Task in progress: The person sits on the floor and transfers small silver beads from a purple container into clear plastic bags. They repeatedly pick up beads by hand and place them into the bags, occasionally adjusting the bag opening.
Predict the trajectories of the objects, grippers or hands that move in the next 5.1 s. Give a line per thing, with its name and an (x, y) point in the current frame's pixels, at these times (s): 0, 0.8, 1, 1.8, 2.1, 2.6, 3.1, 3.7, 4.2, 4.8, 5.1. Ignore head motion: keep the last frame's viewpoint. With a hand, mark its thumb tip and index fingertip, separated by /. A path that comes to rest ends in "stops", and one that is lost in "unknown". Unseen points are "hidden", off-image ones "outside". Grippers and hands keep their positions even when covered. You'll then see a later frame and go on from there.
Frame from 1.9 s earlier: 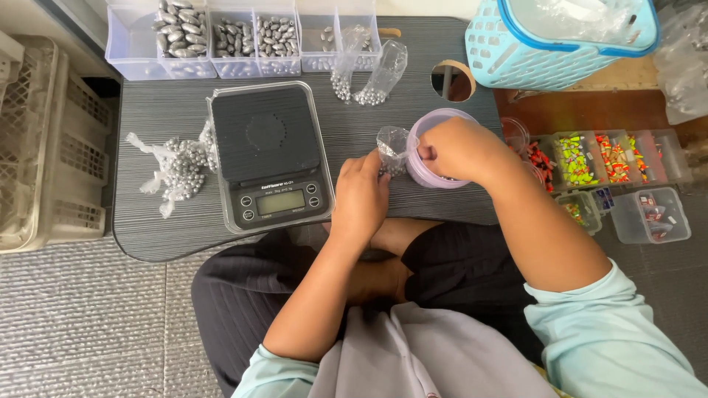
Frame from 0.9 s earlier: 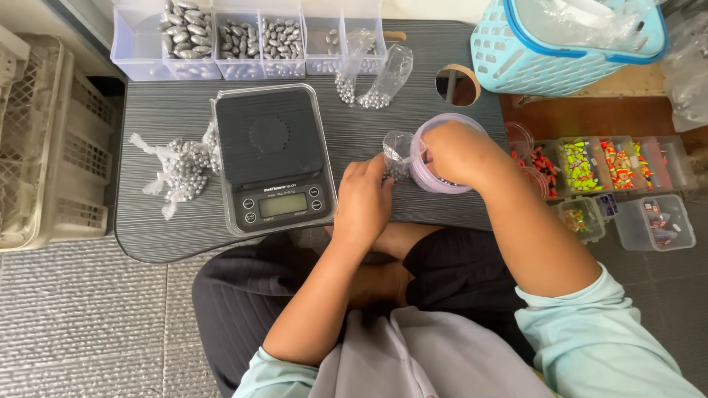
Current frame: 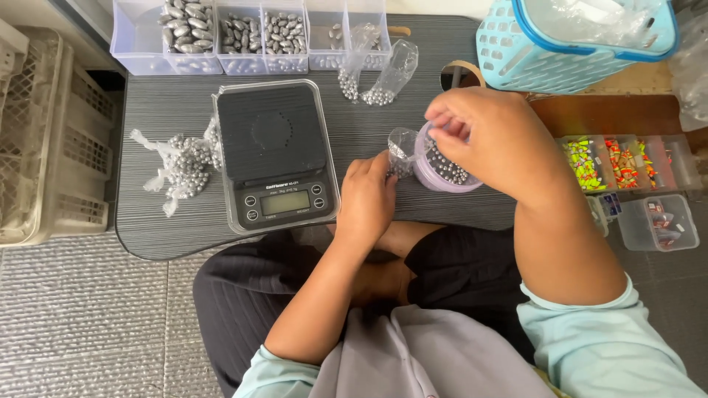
right hand: (440, 132)/(432, 116) (436, 174)/(432, 171) (453, 131)/(448, 114) (432, 164)/(430, 154) (435, 167)/(433, 160) (433, 138)/(433, 125) (433, 134)/(433, 121) (441, 171)/(437, 160) (444, 171)/(441, 167) (446, 138)/(443, 128) (432, 164)/(430, 159)

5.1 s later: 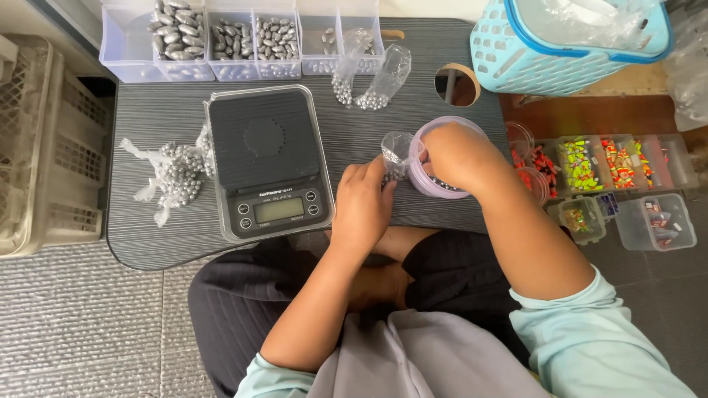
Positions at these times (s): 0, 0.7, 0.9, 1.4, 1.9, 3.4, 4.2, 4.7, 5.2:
right hand: (427, 169)/(426, 163) (432, 147)/(429, 136) (440, 143)/(439, 133) (428, 165)/(428, 160) (436, 140)/(432, 133) (439, 155)/(443, 158) (434, 178)/(431, 171) (438, 169)/(440, 165) (432, 142)/(428, 135)

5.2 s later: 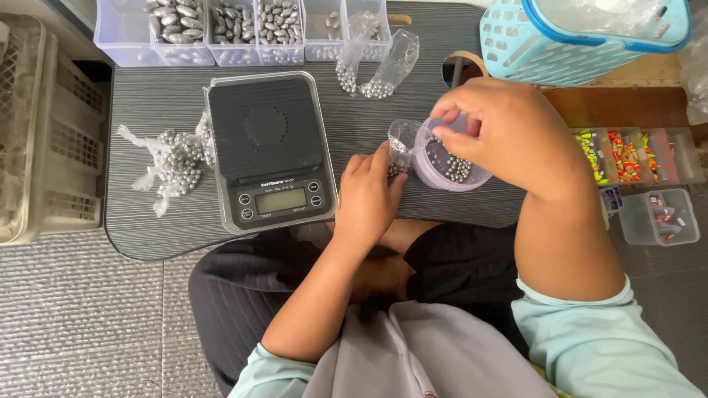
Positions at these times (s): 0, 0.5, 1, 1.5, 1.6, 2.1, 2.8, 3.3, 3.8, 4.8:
right hand: (441, 131)/(438, 124) (430, 158)/(428, 154) (437, 170)/(434, 166) (449, 148)/(447, 138) (456, 123)/(454, 120) (442, 121)/(435, 116) (443, 168)/(437, 159) (439, 171)/(437, 166) (434, 131)/(431, 115) (420, 140)/(416, 124)

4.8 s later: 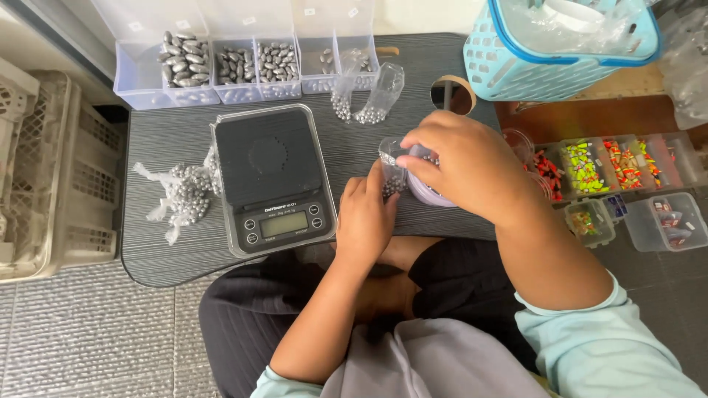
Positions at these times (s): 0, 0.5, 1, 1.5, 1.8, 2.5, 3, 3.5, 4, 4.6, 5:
clear plastic bag of silver beads: (393, 167) (375, 130) (367, 107) stops
clear plastic bag: hidden hidden hidden hidden outside (428, 198) (426, 201) (388, 195) (362, 183) (396, 171) (377, 167)
left hand: (395, 198)/(379, 163) (391, 190)/(355, 145) (391, 188)/(360, 152) (394, 187)/(365, 150) (398, 186)/(366, 150) (418, 216)/(416, 206) (377, 220)/(368, 207) (386, 231)/(367, 226) (377, 220)/(388, 201) (393, 194)/(405, 169) (379, 201)/(386, 188)
right hand: (410, 161)/(405, 146) (392, 129)/(396, 128) (391, 72)/(396, 63) (531, 1)/(528, 16) outside (448, 176)/(446, 150) (480, 162)/(459, 156) (420, 211)/(422, 215) (432, 184)/(434, 166) (430, 195)/(424, 181) (429, 186)/(429, 183)

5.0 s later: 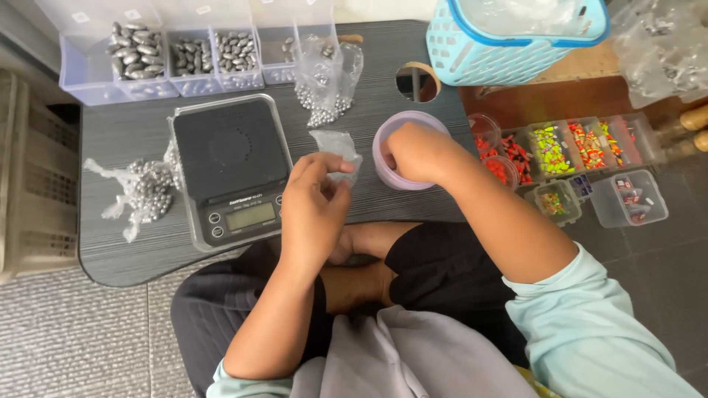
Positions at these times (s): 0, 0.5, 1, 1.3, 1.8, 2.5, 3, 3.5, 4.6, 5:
clear plastic bag: (337, 151) (343, 159) (348, 174) (348, 174) (344, 172) (349, 163) stops
left hand: (341, 185)/(347, 172) (338, 183)/(350, 163) (341, 187)/(349, 157) (340, 188)/(347, 157) (327, 181)/(341, 155) (339, 185)/(348, 143) (350, 182)/(352, 143) (346, 180)/(353, 143) (335, 176)/(343, 137) (339, 177)/(345, 138)
right hand: (397, 171)/(396, 168) (404, 156)/(401, 149) (366, 158)/(364, 153) (366, 153)/(360, 144) (397, 169)/(400, 148) (403, 162)/(400, 157) (380, 147)/(372, 139) (378, 147)/(365, 119) (400, 170)/(398, 164) (408, 146)/(402, 128)

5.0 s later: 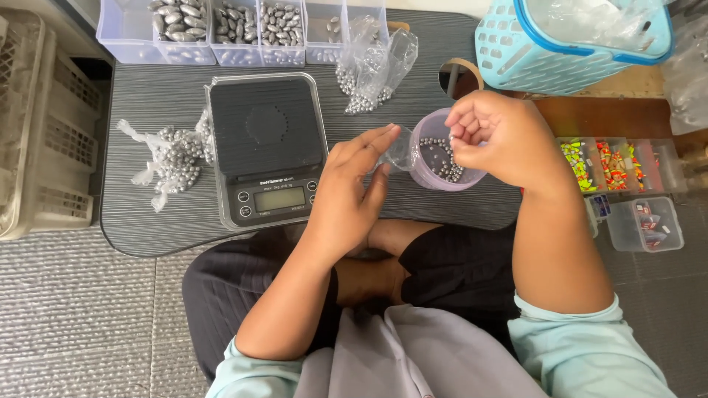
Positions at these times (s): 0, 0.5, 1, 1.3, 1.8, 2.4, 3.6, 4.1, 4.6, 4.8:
right hand: (453, 144)/(450, 124) (427, 134)/(424, 120) (450, 113)/(448, 117) (431, 152)/(433, 141) (428, 159)/(424, 152) (445, 144)/(446, 136) (436, 168)/(426, 160) (436, 173)/(430, 167) (434, 148)/(434, 142) (430, 139)/(430, 123)

